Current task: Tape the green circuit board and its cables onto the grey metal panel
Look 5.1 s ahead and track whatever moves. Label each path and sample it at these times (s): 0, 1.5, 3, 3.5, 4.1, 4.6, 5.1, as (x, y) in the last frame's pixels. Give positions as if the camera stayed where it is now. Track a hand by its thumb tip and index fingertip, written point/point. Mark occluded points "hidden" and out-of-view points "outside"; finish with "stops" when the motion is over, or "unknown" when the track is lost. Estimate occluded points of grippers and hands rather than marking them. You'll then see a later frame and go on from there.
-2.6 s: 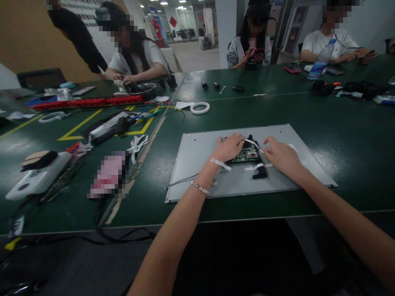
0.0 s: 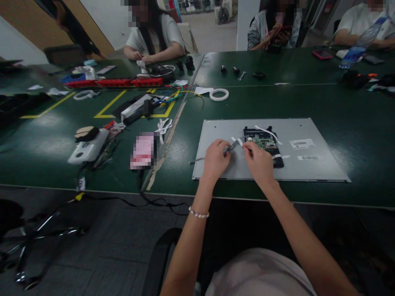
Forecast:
grey metal panel: (267, 150) (267, 150) (267, 150) (267, 150) (267, 150) (263, 148) (308, 144)
white tape strip: (238, 142) (231, 144) hidden hidden hidden (346, 111) (346, 111)
left hand: (227, 153)/(232, 148) (222, 155)/(231, 139) (238, 146)/(233, 143) (237, 146)/(234, 143) (237, 143)/(235, 138) (229, 137)/(231, 133) (230, 136)/(233, 134)
right hand: (246, 150)/(242, 147) (236, 159)/(230, 158) unknown

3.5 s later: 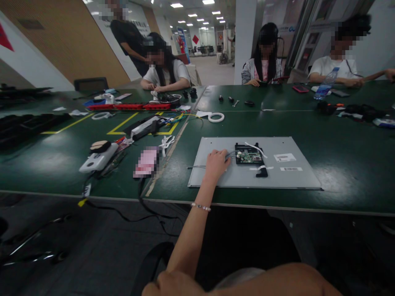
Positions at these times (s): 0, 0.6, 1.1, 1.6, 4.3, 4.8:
grey metal panel: (252, 162) (252, 162) (251, 161) (290, 157) (329, 146) (329, 146)
left hand: (229, 159)/(227, 157) (229, 156)/(228, 152) (221, 150)/(223, 147) (222, 149)/(224, 148) unknown

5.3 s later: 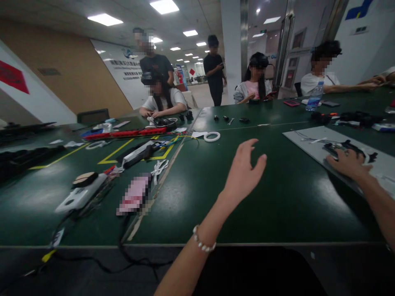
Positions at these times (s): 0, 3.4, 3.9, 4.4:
green circuit board with black frame and cables: (344, 151) (345, 142) (342, 141) (340, 139)
left hand: (256, 159)/(256, 142) (268, 175)/(274, 169) stops
right hand: (327, 155)/(335, 151) (369, 139)/(362, 133) unknown

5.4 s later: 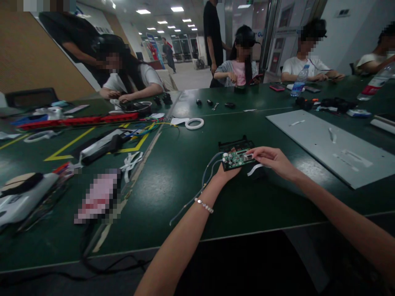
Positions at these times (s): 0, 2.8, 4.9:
long white tape strip: (331, 135) (211, 161) (220, 167)
left hand: (243, 162)/(244, 154) (236, 150)/(241, 155) (239, 150)/(239, 152)
right hand: (258, 162)/(253, 158) (217, 165)/(222, 175) unknown

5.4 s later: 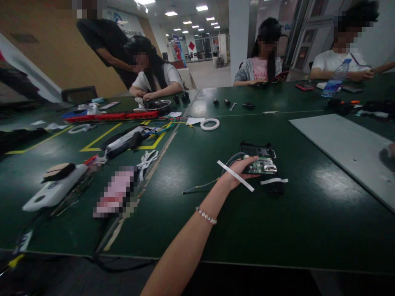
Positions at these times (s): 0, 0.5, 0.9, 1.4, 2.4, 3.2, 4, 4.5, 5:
grey metal panel: (349, 165) (334, 164) (302, 168) (269, 179) (264, 183) (264, 183) (264, 183) (259, 181) (247, 182)
green circuit board with black frame and cables: (259, 161) (261, 158) (262, 159) (261, 162) (265, 164) (266, 169) (268, 167) (271, 168) (262, 173)
white tape strip: hidden (365, 123) (312, 123) (273, 128) (279, 130) (278, 133) (278, 132) (315, 133) (299, 131)
long white tape strip: (235, 176) (233, 173) (232, 172) (231, 172) (232, 174) (229, 177) (234, 180) (236, 182) (239, 185)
short white tape strip: (274, 181) (274, 181) (274, 181) (274, 181) (274, 181) (274, 181) (274, 181) (274, 181) (283, 184)
left hand: (259, 158)/(257, 158) (257, 152)/(255, 153) (257, 151)/(257, 151) (259, 156)/(258, 156) (258, 156)/(252, 184) (259, 161)/(260, 156) (260, 174)/(265, 164) (261, 174)/(266, 162) (273, 188)/(279, 188)

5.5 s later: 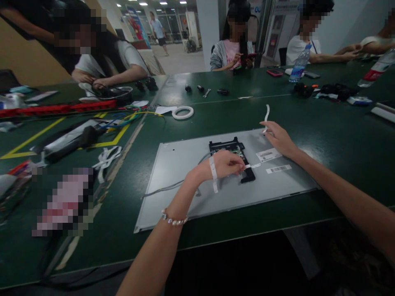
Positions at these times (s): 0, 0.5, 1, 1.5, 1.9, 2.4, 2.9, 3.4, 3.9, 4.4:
white tape strip: (267, 115) (240, 142) (246, 140) (242, 143) (237, 146) (233, 143) (231, 144) (237, 143) stops
long white tape strip: (214, 173) (214, 175) (210, 173) (202, 159) (204, 159) (202, 158) (203, 156) (217, 141) (218, 144) (216, 141)
left hand: (242, 168)/(246, 173) (241, 165)/(244, 169) (241, 167)/(240, 171) (224, 134)/(224, 134) (229, 140)/(227, 146) (223, 137)/(222, 142) (220, 138)/(219, 143) (227, 137)/(227, 140) (230, 139)/(228, 141) (229, 141)/(228, 138)
right hand: (266, 133)/(260, 124) (251, 159)/(245, 154) (257, 157)/(250, 153) (251, 149)/(247, 144) (247, 153)/(240, 143) (246, 151)/(240, 143) (242, 147)/(243, 149) (245, 148)/(245, 140) (245, 150)/(241, 144) (244, 152)/(240, 142)

